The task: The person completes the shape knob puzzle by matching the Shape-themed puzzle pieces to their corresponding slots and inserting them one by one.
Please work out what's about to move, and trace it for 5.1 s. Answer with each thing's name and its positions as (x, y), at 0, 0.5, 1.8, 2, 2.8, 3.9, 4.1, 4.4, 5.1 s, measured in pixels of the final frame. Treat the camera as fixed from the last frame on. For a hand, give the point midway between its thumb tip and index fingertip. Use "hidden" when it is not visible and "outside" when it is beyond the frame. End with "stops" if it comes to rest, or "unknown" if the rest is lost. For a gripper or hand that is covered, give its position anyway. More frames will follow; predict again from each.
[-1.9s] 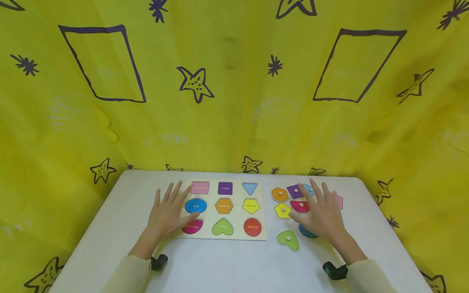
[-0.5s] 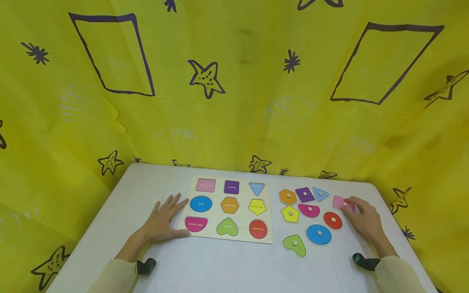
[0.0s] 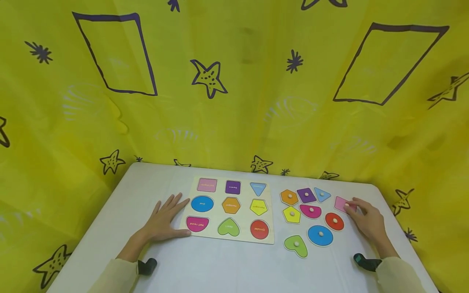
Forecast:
pink rectangle puzzle piece: (346, 205) (346, 206) (312, 185) (302, 183) (251, 179) (208, 186) stops
right hand: (351, 205) (353, 205) (318, 184) (306, 181) (255, 178) (212, 184) stops

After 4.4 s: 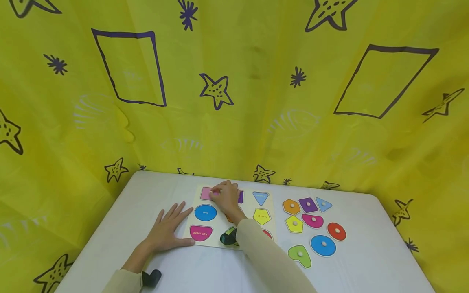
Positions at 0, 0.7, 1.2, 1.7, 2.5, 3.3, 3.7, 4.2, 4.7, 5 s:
right hand: (213, 193) (213, 193) (214, 192) (226, 194) (245, 193) (293, 192) (310, 196) (315, 202) stops

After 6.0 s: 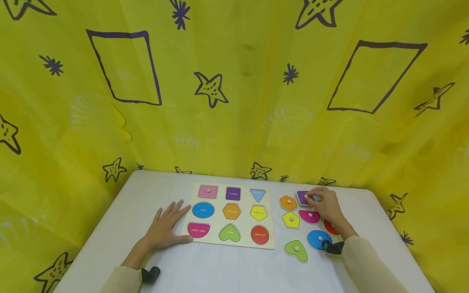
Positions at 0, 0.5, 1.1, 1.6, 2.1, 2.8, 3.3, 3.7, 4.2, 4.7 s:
purple square puzzle piece: (306, 198) (301, 190) (285, 185) (266, 184) (251, 186) (236, 190) (233, 193) stops
right hand: (310, 198) (305, 191) (289, 186) (269, 184) (254, 186) (239, 190) (236, 193) stops

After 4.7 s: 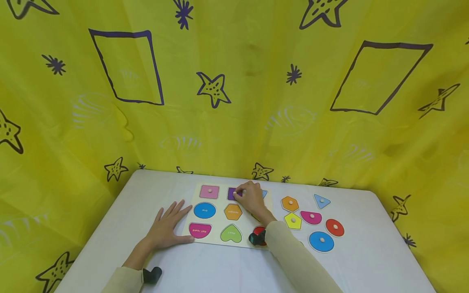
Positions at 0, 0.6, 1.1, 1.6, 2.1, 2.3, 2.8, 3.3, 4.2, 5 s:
right hand: (237, 194) (238, 195) (252, 195) (282, 194) (316, 193) (321, 196) (324, 200) (326, 202) (327, 202) (321, 195)

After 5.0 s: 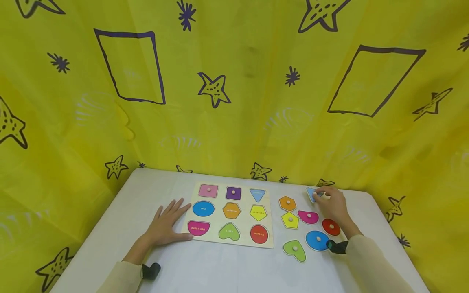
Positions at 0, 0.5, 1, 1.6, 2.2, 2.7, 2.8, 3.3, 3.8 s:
light blue triangle puzzle piece: (314, 194) (296, 189) (277, 185) (261, 189) (257, 193) stops
right hand: (318, 195) (300, 189) (281, 187) (265, 190) (262, 194) stops

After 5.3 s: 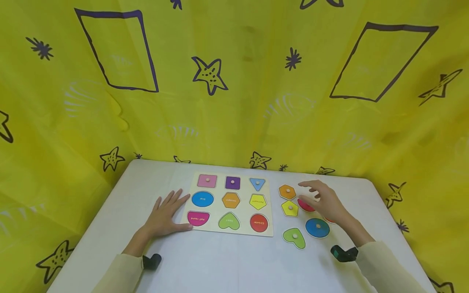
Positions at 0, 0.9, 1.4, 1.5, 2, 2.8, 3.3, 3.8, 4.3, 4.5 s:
blue oval puzzle piece: (317, 228) (317, 228) (318, 227) (318, 227) (318, 227) (317, 220) (305, 203) (286, 190) (266, 184) (257, 184)
right hand: (304, 193) (319, 222) (320, 225) (320, 226) (321, 226) (320, 219) (309, 201) (290, 188) (269, 184) (260, 184)

